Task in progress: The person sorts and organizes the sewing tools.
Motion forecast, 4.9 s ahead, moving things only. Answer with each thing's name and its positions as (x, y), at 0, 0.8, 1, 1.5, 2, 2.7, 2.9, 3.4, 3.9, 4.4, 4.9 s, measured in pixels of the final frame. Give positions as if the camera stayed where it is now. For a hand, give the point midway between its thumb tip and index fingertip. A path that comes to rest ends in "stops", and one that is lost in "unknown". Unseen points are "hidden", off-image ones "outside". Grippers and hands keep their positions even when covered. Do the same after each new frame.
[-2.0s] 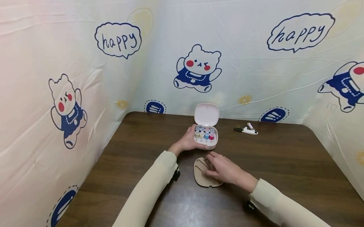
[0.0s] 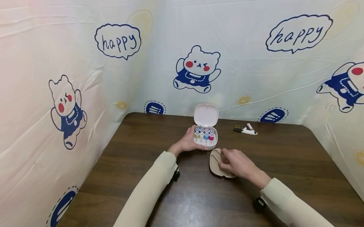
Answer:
beige divider tray: (223, 163) (227, 156) (227, 155) (226, 151) (225, 145) (222, 140) (221, 139) (216, 137) (208, 134) (205, 134) (204, 135)
right hand: (215, 162) (219, 154) (220, 153) (220, 149) (218, 142) (216, 137) (215, 136) (210, 135) (203, 132) (199, 132) (198, 133)

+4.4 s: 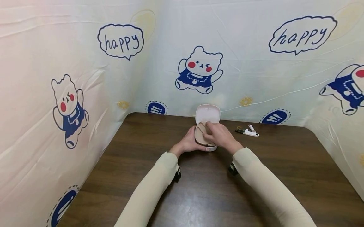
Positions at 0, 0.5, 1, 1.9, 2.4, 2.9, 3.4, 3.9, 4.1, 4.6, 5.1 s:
right hand: (201, 132) (199, 134) (198, 134) (199, 136) (201, 139) (205, 141) (209, 141) (216, 140) (221, 139) (234, 134) (241, 133)

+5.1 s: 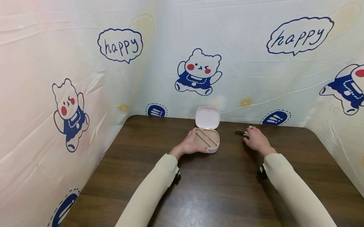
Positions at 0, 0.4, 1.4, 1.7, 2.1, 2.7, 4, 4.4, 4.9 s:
white thread snips with black tip: (246, 134) (245, 136) (232, 141) (227, 139) (217, 135) (211, 134) (206, 138) stops
right hand: (241, 134) (240, 138) (226, 140) (220, 138) (211, 135) (205, 134) (204, 139) (210, 136) (224, 134)

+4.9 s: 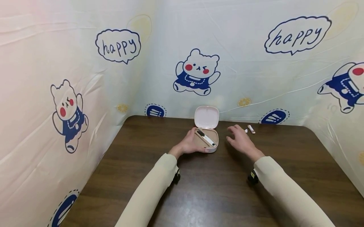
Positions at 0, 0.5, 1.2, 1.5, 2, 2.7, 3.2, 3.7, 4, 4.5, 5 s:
gold thimble ring: (239, 128) (239, 128) (240, 128) (238, 128) (229, 132) (216, 130) (211, 131) (208, 131) stops
right hand: (223, 133) (232, 130) (234, 128) (233, 128) (225, 131) (212, 129) (206, 131) (203, 132) (204, 133) (210, 132) (228, 128)

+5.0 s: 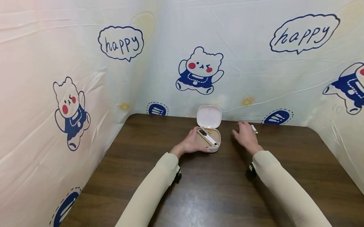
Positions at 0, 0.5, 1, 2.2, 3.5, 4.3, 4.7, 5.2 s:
small white needle threader: (248, 131) (248, 131) (249, 129) (226, 134) (217, 139) stops
right hand: (231, 127) (243, 131) (245, 130) (222, 135) (218, 135) (237, 138) (244, 137) (252, 131)

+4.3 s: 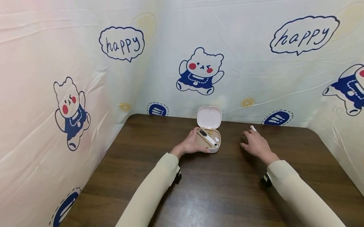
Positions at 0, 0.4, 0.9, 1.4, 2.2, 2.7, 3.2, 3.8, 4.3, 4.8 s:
small white tube-shaped sewing tool: (254, 129) (254, 129) (254, 129) (253, 129) (241, 135) (232, 142) (222, 146) (211, 141) (201, 140) (202, 141)
left hand: (200, 139) (200, 139) (200, 139) (200, 139) (200, 139) (200, 139) (200, 139) (200, 139) (199, 138) (197, 132)
right hand: (238, 139) (244, 138) (252, 132) (250, 130) (237, 134) (227, 143) (218, 149) (207, 144) (198, 143) (204, 137)

